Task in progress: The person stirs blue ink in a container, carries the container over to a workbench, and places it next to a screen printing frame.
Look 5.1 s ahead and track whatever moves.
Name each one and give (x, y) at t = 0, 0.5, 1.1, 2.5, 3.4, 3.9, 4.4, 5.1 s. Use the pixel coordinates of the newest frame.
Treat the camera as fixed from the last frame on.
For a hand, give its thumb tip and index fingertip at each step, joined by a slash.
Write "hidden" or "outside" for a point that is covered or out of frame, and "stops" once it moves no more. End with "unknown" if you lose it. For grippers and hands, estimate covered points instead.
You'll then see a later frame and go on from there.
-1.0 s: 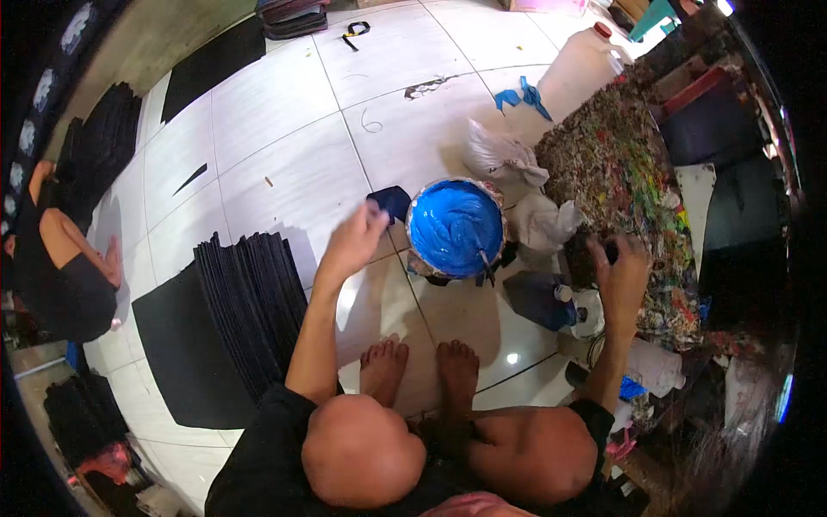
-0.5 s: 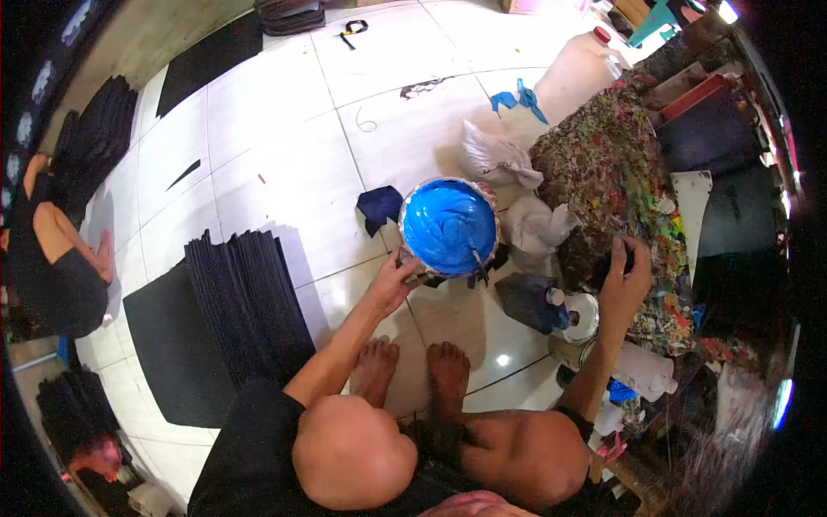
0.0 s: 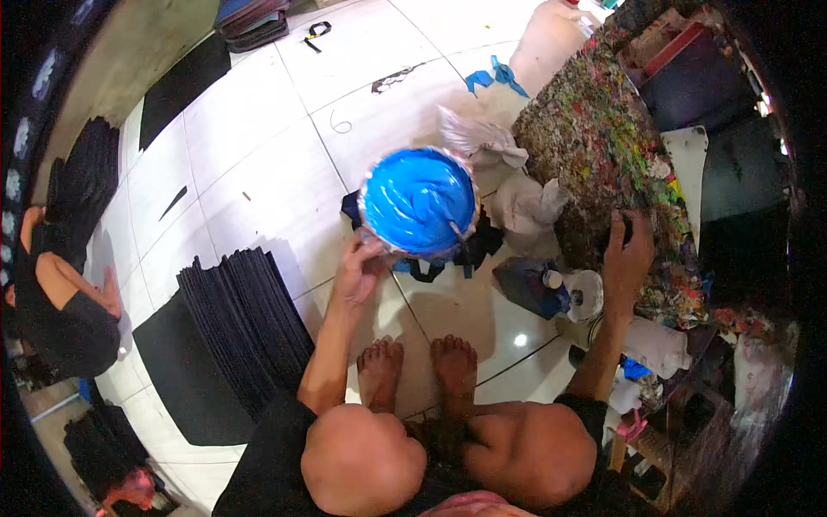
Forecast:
round container of blue ink: (419, 202) (278, 152) (191, 148) hidden hidden hidden hidden hidden
left hand: (376, 244)/(375, 222) (234, 253)/(228, 210) (151, 307)/(160, 240) unknown
right hand: (620, 215)/(626, 217) (373, 218)/(369, 208) (444, 212)/(453, 188) unknown

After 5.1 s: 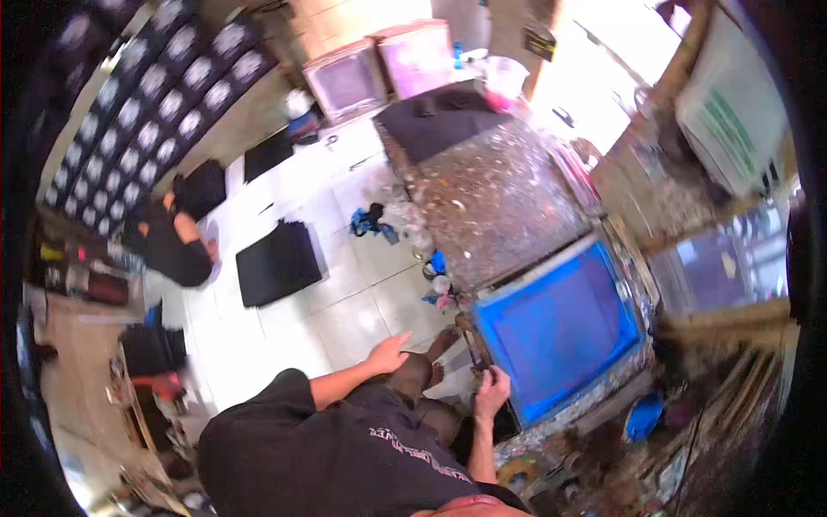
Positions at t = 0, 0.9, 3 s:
left hand: (405, 354)/(407, 334) (235, 419)/(245, 418) unknown
right hand: (491, 373)/(495, 369) (206, 336)/(213, 338) unknown

